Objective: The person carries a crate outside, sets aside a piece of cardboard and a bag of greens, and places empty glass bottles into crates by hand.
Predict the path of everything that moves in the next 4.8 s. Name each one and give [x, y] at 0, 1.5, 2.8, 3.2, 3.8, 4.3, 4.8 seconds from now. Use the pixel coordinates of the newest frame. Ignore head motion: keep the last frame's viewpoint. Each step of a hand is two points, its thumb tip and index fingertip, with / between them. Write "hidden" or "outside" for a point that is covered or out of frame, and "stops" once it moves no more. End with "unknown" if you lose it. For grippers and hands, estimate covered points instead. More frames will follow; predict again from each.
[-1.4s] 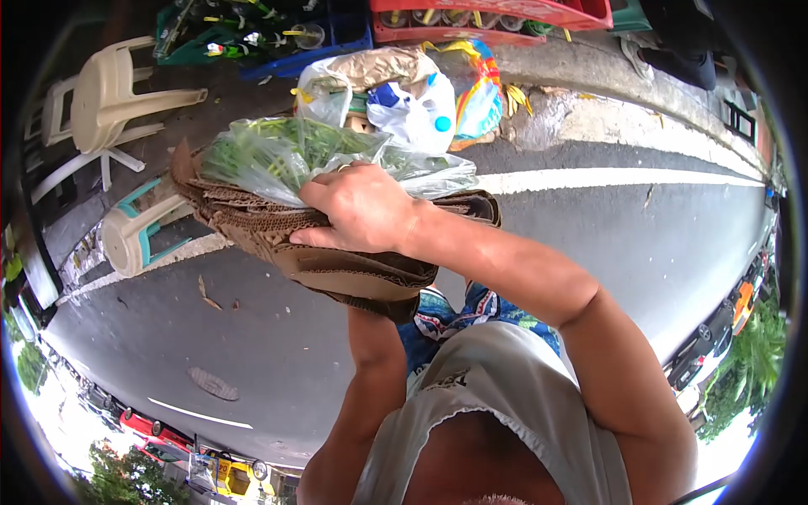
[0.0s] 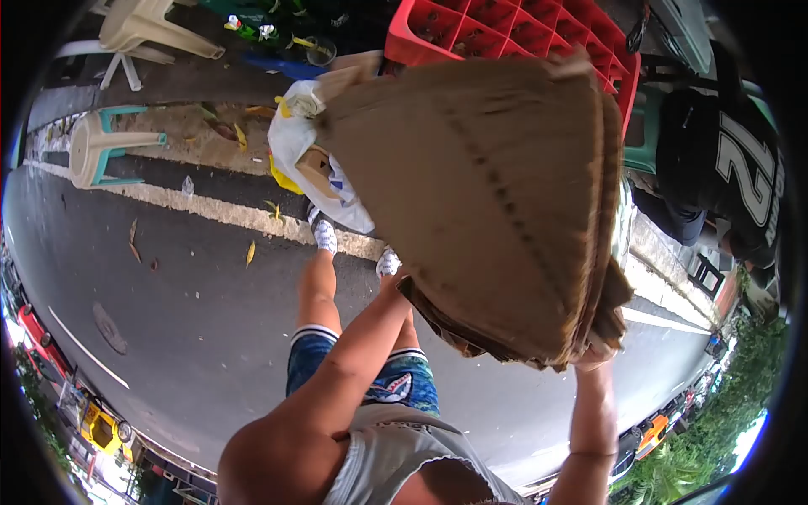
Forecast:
folded brown cardboard: [486, 208] [443, 170] [411, 177] [427, 190] [450, 164] [478, 154] [478, 154]
clear plastic bag of greens: [621, 227] [513, 131] [420, 123] [420, 131] [606, 271] [473, 157] [359, 152]
left hand: [433, 231]/[445, 226] [267, 122]/[273, 107] [320, 121]/[298, 87] [363, 176]/[352, 136] [393, 132]/[372, 110] [358, 124]/[349, 90] [281, 163]/[233, 147]
right hand: [556, 317]/[574, 294] [522, 207]/[523, 190] [462, 169]/[461, 128] [482, 181]/[478, 128] [629, 352]/[650, 330] [542, 172]/[549, 164] [490, 238]/[485, 184]

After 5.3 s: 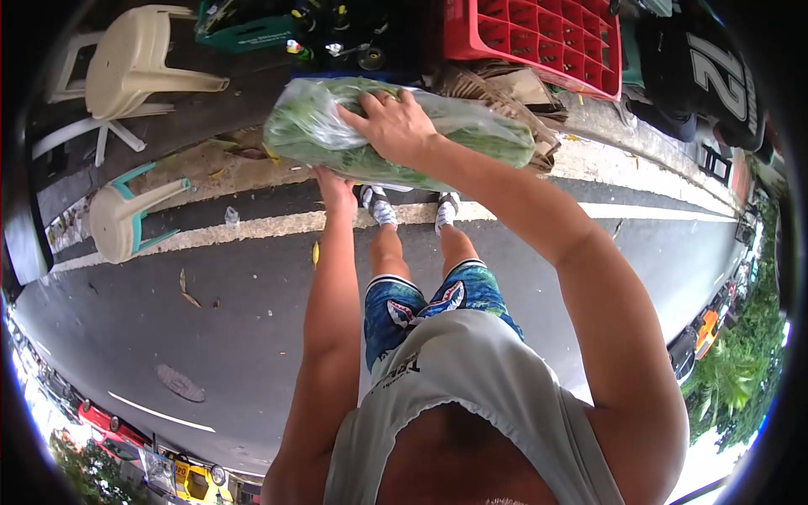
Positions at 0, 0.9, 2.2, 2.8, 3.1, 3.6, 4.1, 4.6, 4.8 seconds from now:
clear glass bottle with red label: hidden hidden hidden hidden hidden hidden hidden [450, 6] outside
left hand: [315, 161]/[316, 156] [224, 285]/[215, 284] outside outside [420, 19]/[417, 9] outside outside/[363, 1] outside unknown
right hand: [372, 128]/[343, 104] [409, 138]/[427, 94] outside [429, 47]/[438, 56] [414, 48]/[421, 53] [358, 12]/[381, 18] [356, 24]/[370, 20] outside outside

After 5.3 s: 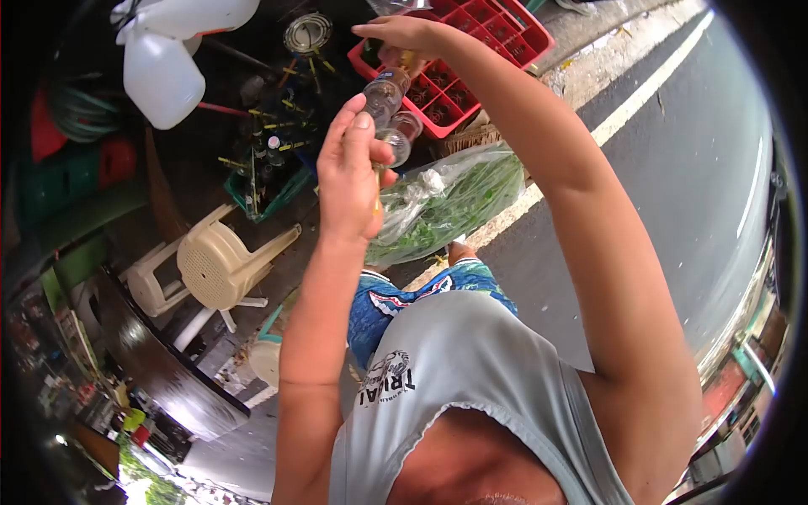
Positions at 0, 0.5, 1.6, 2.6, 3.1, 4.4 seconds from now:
clear glass bottle with red label: [394, 57] [408, 77] stops
clear glass bottle with yellow straw: [383, 98] [432, 89] [423, 89] stops
clear glass bottle: [399, 136] [465, 117] hidden [446, 112] stops
clear glass soda bottle: hidden hidden hidden [307, 20] [441, 11] outside
clear glass bottle with yellow straw: hidden hidden hidden [400, 59] [470, 59] hidden
clear labelled glass bottle with yellow straw: hidden hidden [263, 152] [262, 141] [373, 101] [483, 42]
left hand: [352, 119]/[359, 102] [480, 147]/[485, 129] [255, 138]/[266, 137] [219, 148]/[236, 144] [322, 161]/[339, 142] [507, 21]/[497, 32]
right hand: [357, 29]/[368, 29] [480, 132]/[477, 89] [269, 94]/[281, 81] [378, 5]/[368, 6] [489, 30]/[469, 20] outside

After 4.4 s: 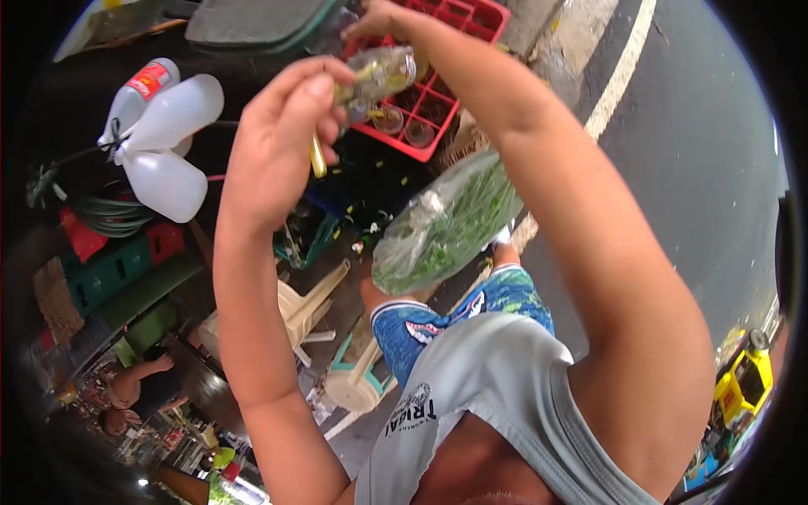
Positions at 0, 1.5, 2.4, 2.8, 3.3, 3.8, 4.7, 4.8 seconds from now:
clear glass soda bottle: [343, 28] hidden [337, 71] stops
clear labelled glass bottle with yellow straw: [376, 76] [367, 82] hidden hidden [402, 94] stops
clear glass bottle with yellow straw: hidden hidden [296, 132] [299, 117] [314, 64] [424, 55] [425, 59] [428, 62]
clear glass bottle with yellow straw: hidden hidden hidden hidden [336, 86] [449, 79] stops
clear glass bottle with orange-red label: hidden hidden hidden hidden hidden [232, 157] [425, 0] [424, 1]
clear glass bottle with yellow straw: hidden hidden hidden hidden hidden [199, 187] [335, 22] [339, 23]
left hand: [326, 79]/[350, 79] [440, 57]/[427, 62] [257, 157]/[267, 153] [281, 128]/[289, 149] [307, 127]/[303, 126] [195, 170]/[199, 158] outside outside
right hand: [339, 33]/[352, 15] outside [272, 117]/[291, 115] [263, 133]/[275, 131] [317, 62]/[331, 49] [449, 37]/[445, 38] [420, 48]/[450, 21] [418, 41]/[447, 9]

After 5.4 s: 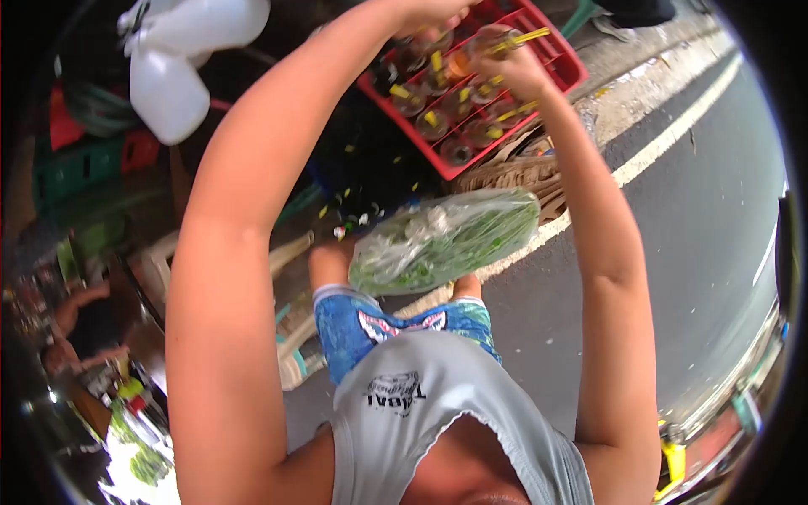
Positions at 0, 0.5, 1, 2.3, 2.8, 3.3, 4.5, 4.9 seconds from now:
clear glass bottle with yellow straw: [414, 50] [436, 35] [436, 35] [436, 35] [436, 35] hidden hidden hidden
clear glass bottle with yellow straw: hidden hidden [332, 108] [588, 63] [505, 46] hidden hidden hidden
clear Pepsi bottle with blue label: hidden hidden hidden [610, 121] [587, 113] [520, 82] hidden hidden
left hand: outside/[474, 9] [278, 57]/[295, 57] [339, 95]/[340, 97] [579, 35]/[574, 39] [504, 32]/[501, 32] [282, 117]/[282, 103] [266, 188]/[250, 180] [249, 174]/[235, 173]
right hand: [471, 60]/[476, 34] [390, 31]/[389, 10] [318, 104]/[320, 90] [637, 153]/[639, 143] [619, 143]/[620, 135] [523, 53]/[527, 36] [272, 184]/[266, 179] [268, 190]/[268, 186]

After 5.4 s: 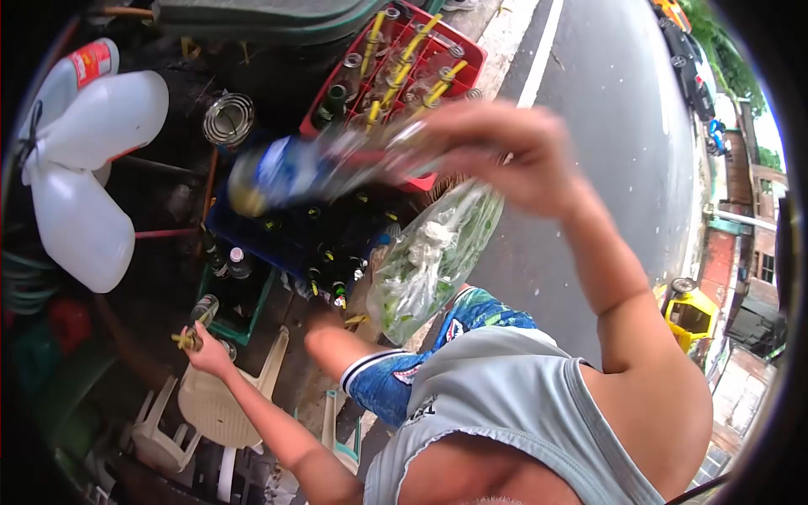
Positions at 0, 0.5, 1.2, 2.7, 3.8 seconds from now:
clear Pepsi bottle with blue label: [322, 167] [510, 90] hidden hidden [477, 95]
clear glass bottle with red-white label and straw: [202, 313] [315, 76] [481, 29] hidden [414, 69]
clear glass bottle with yellow label and straw: [193, 331] [461, 131] [484, 55] hidden [452, 77]
left hand: [196, 320]/[187, 325] outside outside [213, 334]/[200, 330] [357, 248]/[331, 238]
right hand: [453, 160]/[430, 126] [522, 85]/[516, 78] [492, 45]/[489, 44] [330, 240]/[311, 214] [445, 268]/[436, 258]

